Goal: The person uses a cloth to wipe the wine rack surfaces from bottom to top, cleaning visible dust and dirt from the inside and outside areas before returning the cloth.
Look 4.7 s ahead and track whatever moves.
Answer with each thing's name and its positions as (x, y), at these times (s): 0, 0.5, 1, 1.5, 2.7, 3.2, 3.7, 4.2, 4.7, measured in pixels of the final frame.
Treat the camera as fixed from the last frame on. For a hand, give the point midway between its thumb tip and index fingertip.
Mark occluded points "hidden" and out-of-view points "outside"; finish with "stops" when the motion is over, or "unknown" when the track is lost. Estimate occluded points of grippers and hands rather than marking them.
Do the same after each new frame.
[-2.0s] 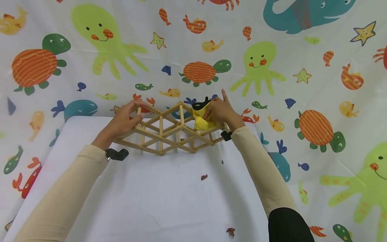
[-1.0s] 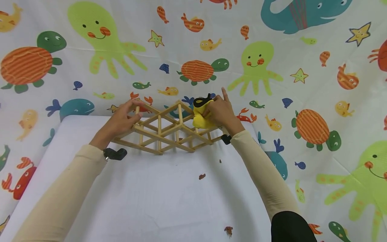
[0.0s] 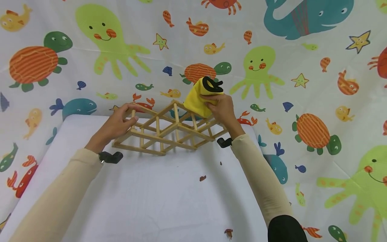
yellow cloth with black trim: (201, 97) (192, 114) (202, 105) (205, 101) (193, 118) (203, 104) (203, 105) (190, 119) (195, 97)
left hand: (135, 113) (144, 111) (145, 111) (145, 112) stops
right hand: (199, 100) (189, 118) (196, 107) (199, 103) (190, 122) (197, 106) (197, 107) (191, 116) (193, 97)

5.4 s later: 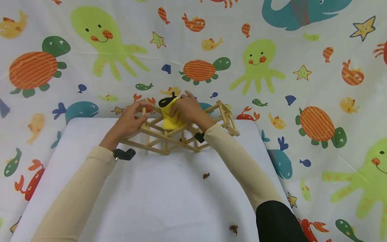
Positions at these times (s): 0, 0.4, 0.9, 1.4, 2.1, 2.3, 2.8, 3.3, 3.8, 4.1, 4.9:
yellow cloth with black trim: (171, 113) (171, 102) (169, 115) (168, 84) (159, 110) (159, 110) (160, 108) (158, 117) (162, 97) (156, 111) (157, 99)
right hand: (172, 115) (167, 105) (170, 113) (163, 88) (157, 112) (156, 110) (160, 109) (154, 120) (161, 97) (155, 112) (159, 98)

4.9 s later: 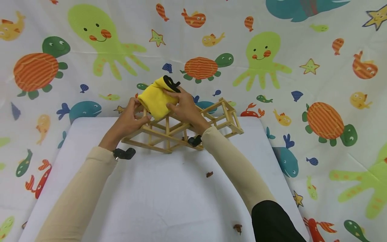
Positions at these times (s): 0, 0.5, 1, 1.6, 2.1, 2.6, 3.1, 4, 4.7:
yellow cloth with black trim: (158, 98) (160, 113) (158, 100) (150, 106) (127, 90) (123, 103) (127, 111) (123, 92) (117, 118)
left hand: (143, 110) (141, 109) (118, 130) (121, 131) (121, 132) (120, 132) (119, 132) (119, 133) (117, 138)
right hand: (160, 97) (159, 114) (157, 98) (144, 108) (122, 94) (123, 107) (126, 111) (119, 97) (117, 120)

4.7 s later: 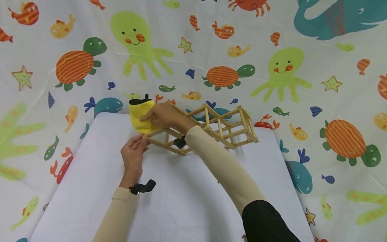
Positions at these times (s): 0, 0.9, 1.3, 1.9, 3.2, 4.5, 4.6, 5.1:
yellow cloth with black trim: (143, 116) (140, 116) (139, 118) (142, 108) (185, 97) (168, 122) (168, 123) (168, 127)
right hand: (143, 118) (142, 120) (141, 122) (144, 114) (176, 108) (165, 125) (164, 125) (165, 129)

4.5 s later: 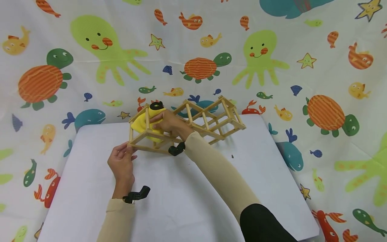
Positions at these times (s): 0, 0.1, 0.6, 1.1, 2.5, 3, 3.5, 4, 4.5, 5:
yellow cloth with black trim: (149, 122) (149, 122) (151, 126) (150, 126) hidden (160, 118) (152, 126) (161, 117) (167, 116) (166, 117)

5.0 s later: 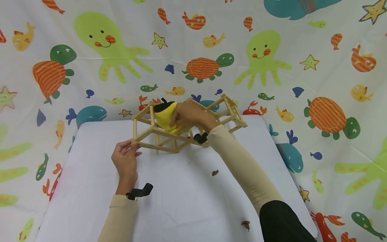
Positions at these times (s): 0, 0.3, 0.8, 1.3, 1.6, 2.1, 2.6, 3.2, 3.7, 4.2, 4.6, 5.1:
yellow cloth with black trim: (169, 118) (178, 91) (211, 93) (195, 114) (190, 119) (183, 123) (183, 123) (184, 123) (198, 114) (220, 106) (208, 144) (191, 162)
left hand: (130, 140) (127, 139) (125, 133) (127, 131) (127, 132) (128, 135) stops
right hand: (169, 122) (175, 98) (203, 96) (191, 117) (188, 122) (178, 120) (178, 118) (185, 120) (195, 115) (215, 110) (208, 149) (191, 165)

